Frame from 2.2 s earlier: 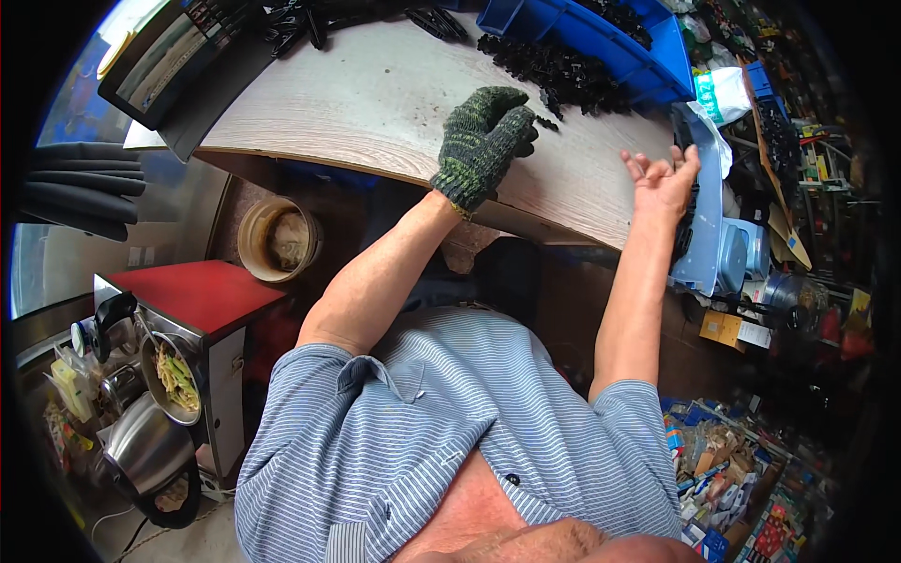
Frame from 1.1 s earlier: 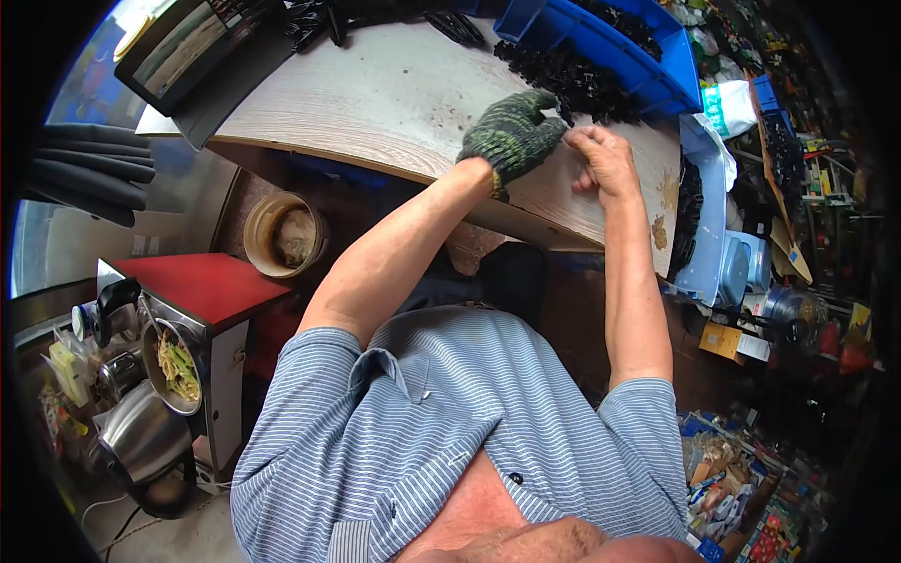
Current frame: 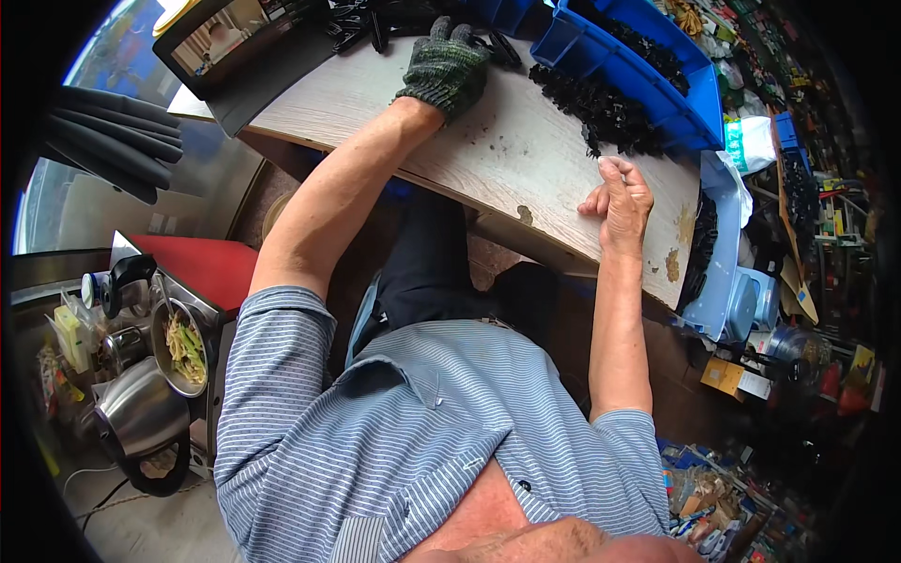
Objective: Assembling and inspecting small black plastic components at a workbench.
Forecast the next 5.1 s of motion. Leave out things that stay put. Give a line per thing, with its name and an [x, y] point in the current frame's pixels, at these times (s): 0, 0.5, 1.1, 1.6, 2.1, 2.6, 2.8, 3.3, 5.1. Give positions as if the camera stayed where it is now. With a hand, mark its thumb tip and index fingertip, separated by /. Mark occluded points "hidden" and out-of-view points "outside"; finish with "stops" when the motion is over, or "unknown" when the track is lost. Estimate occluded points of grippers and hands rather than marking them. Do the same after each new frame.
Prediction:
black plastic clip: [493, 52] [514, 88] [556, 132] [596, 168] [595, 175] [592, 173] [591, 167] [595, 177] hidden
small black plastic piece with spring: [594, 153] [597, 155] [601, 155] [605, 170] hidden hidden hidden hidden hidden
left hand: [473, 61]/[481, 49] [489, 77]/[501, 61] [541, 132]/[541, 118] [590, 173]/[591, 162] [596, 166]/[591, 164] [591, 162]/[586, 168] [589, 155]/[583, 161] [592, 164]/[587, 167] unknown
right hand: [605, 161]/[602, 163] [606, 163]/[605, 165] [612, 164]/[608, 165] [612, 175]/[610, 170] [604, 171]/[604, 167] [601, 169]/[600, 169] [603, 161]/[600, 174] [603, 171]/[602, 197] [587, 131]/[589, 132]

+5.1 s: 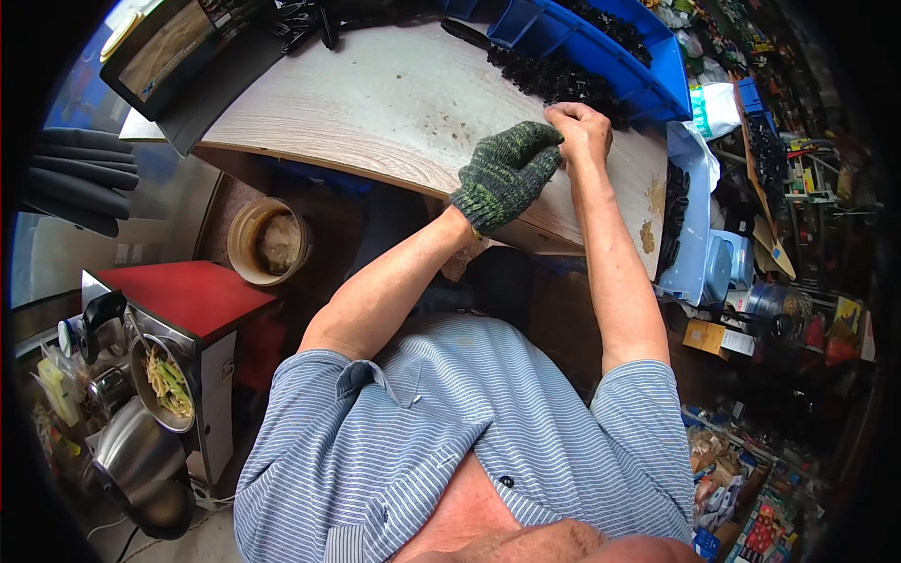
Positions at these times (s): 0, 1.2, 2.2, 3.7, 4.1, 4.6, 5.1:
black plastic clip: [466, 32] [466, 32] hidden [545, 145] [548, 148] [542, 145] [575, 133]
small black plastic piece with spring: hidden [546, 124] [549, 135] [551, 142] hidden hidden hidden
right hand: [550, 110]/[551, 110] [551, 127]/[551, 126] [563, 140]/[561, 137] [560, 146]/[566, 137] [560, 142]/[564, 135] [550, 135]/[547, 154] [607, 140]/[593, 160]

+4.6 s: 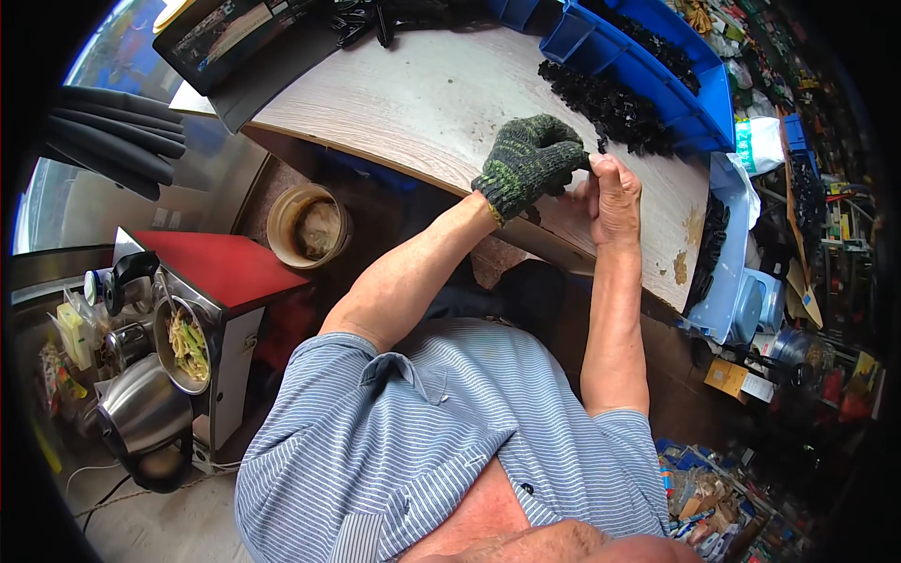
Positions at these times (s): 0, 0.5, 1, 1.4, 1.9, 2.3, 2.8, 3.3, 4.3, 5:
black plastic clip: [586, 163] [619, 155] hidden hidden hidden hidden hidden hidden hidden hidden
small black plastic piece with spring: hidden hidden [605, 153] [603, 141] [586, 159] [576, 148] [573, 159] [583, 158] hidden hidden
left hand: [583, 150]/[576, 151] [574, 139]/[570, 125] [576, 146]/[576, 135] [579, 160]/[582, 139] [580, 152]/[581, 140] [576, 141]/[575, 133] [481, 30]/[470, 24] [495, 69]/[491, 58] [582, 174]/[582, 157] [588, 153]/[575, 157]
right hand: [594, 154]/[590, 173] [650, 165]/[635, 184] [625, 157]/[629, 164] [607, 152]/[607, 158] [605, 153]/[587, 160] [587, 154]/[585, 151] [590, 159]/[590, 161] [597, 159]/[594, 161] [610, 164]/[607, 163] [600, 156]/[596, 157]

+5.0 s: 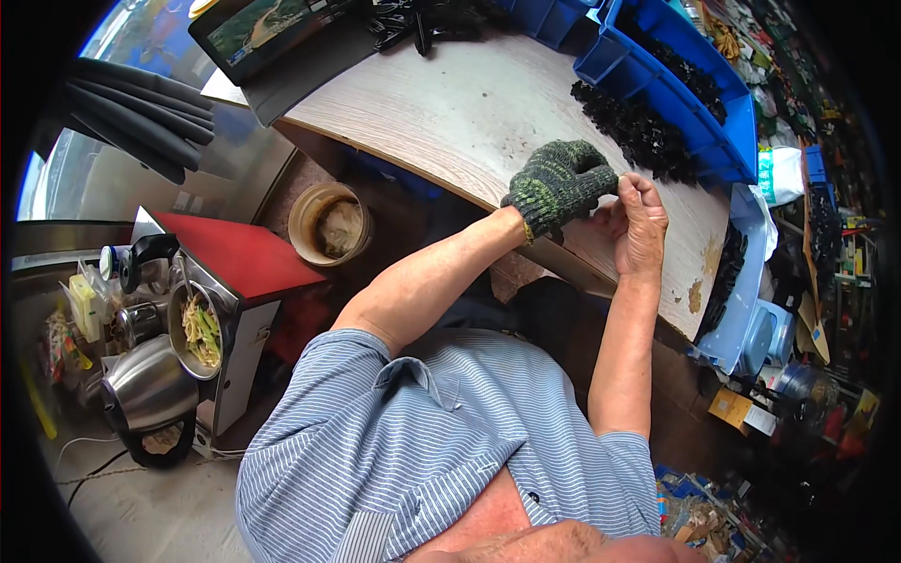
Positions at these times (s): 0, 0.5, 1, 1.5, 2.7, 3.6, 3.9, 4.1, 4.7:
black plastic clip: [612, 184] [605, 188] [738, 215] hidden hidden hidden hidden hidden hidden
black plastic clip: hidden hidden hidden hidden hidden hidden [470, 37] [465, 36] [523, 123]
left hand: [614, 176]/[601, 179] [606, 182]/[603, 177] [606, 180]/[604, 168] [603, 183]/[603, 167] [598, 158]/[595, 156] [456, 59]/[457, 53] [448, 54]/[443, 54] [449, 59]/[460, 46] [510, 124]/[506, 112]
right hand: [625, 181]/[621, 181] [618, 182]/[619, 206] [736, 227]/[716, 226] [633, 160]/[635, 160] [614, 171]/[613, 168] [619, 177]/[618, 178] [621, 176]/[618, 177] stops

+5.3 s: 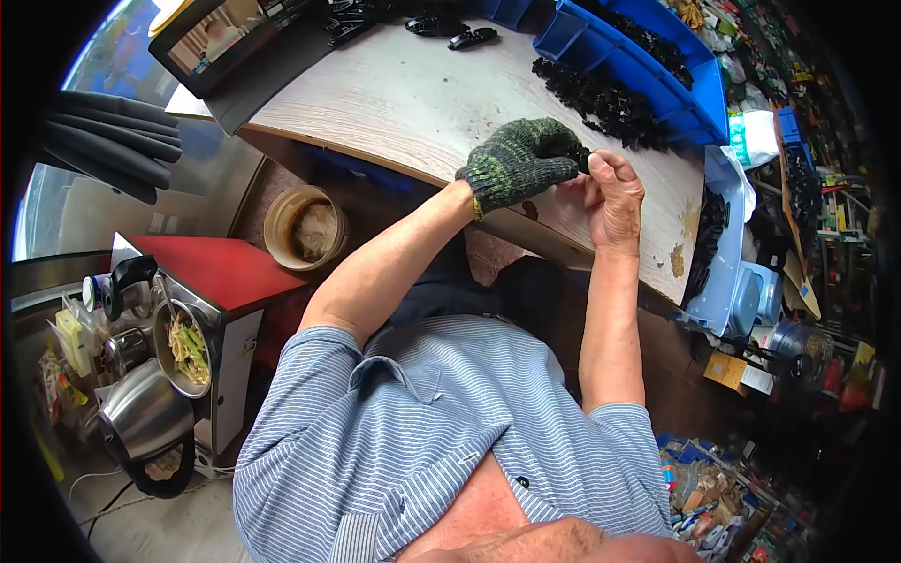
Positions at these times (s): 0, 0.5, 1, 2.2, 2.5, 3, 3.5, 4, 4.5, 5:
black plastic clip: [473, 38] [473, 38] [473, 38] [473, 38] [473, 38] [473, 38] [473, 38] [473, 38] [503, 67] [496, 99]
small black plastic piece with spring: hidden hidden hidden hidden [589, 123] [585, 132] [571, 141] [570, 144] [569, 148] [574, 141]
left hand: [571, 168]/[573, 147] [577, 157]/[569, 146] [565, 140]/[560, 139] [568, 149]/[567, 137] [569, 156]/[568, 139] [561, 153]/[568, 123] [558, 138]/[563, 122] [564, 139]/[565, 128] [508, 63]/[485, 56] [487, 108]/[487, 91]
right hand: [593, 158]/[592, 152] [587, 156]/[586, 150] [580, 144]/[576, 158] [618, 142]/[619, 141] [596, 131]/[600, 127] [594, 137]/[590, 143] [591, 140]/[576, 144] [572, 145]/[570, 145] [583, 147]/[582, 150] [590, 146]/[586, 145]

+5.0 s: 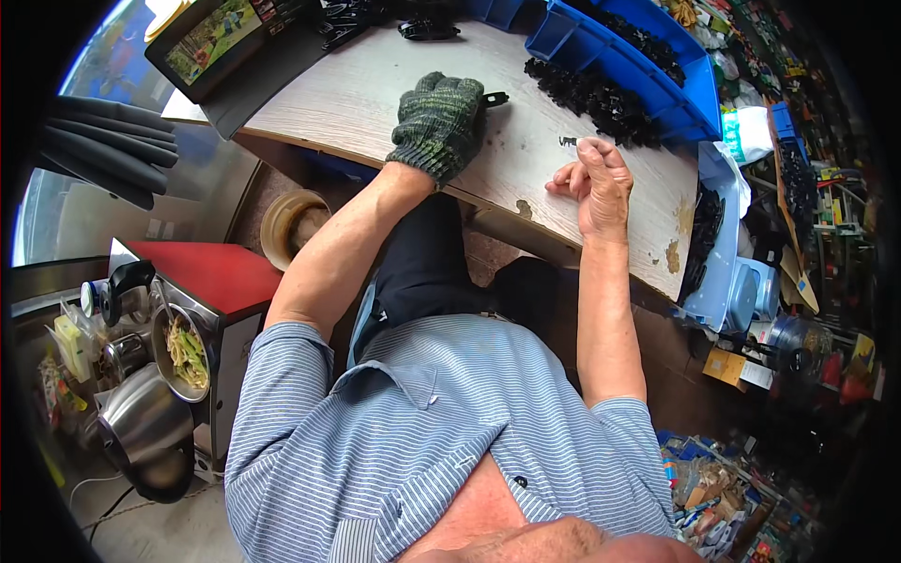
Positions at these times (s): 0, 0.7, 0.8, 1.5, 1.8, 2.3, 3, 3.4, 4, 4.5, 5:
black plastic clip: [490, 100] hidden hidden hidden [561, 151] [586, 148] hidden hidden hidden hidden hidden
small black plastic piece with spring: hidden hidden hidden hidden hidden hidden [555, 104] [580, 133] [576, 135] [571, 150] [573, 149]
left hand: [481, 110]/[481, 92] [571, 160]/[567, 148] [571, 158]/[566, 149] [563, 150]/[560, 145] [522, 68]/[529, 59] [515, 79]/[514, 75] [552, 101]/[550, 98] [574, 137]/[575, 142] [574, 139]/[572, 134] [489, 58]/[488, 38] [475, 59]/[481, 39]
right hand: [584, 145]/[580, 144] [583, 153]/[583, 148] [582, 152]/[582, 147] [575, 150]/[581, 176] [581, 148]/[587, 178] [602, 149]/[600, 175] [644, 154]/[637, 153] [578, 137]/[576, 140] [580, 140]/[578, 136] [584, 148]/[582, 150] [588, 148]/[585, 150]

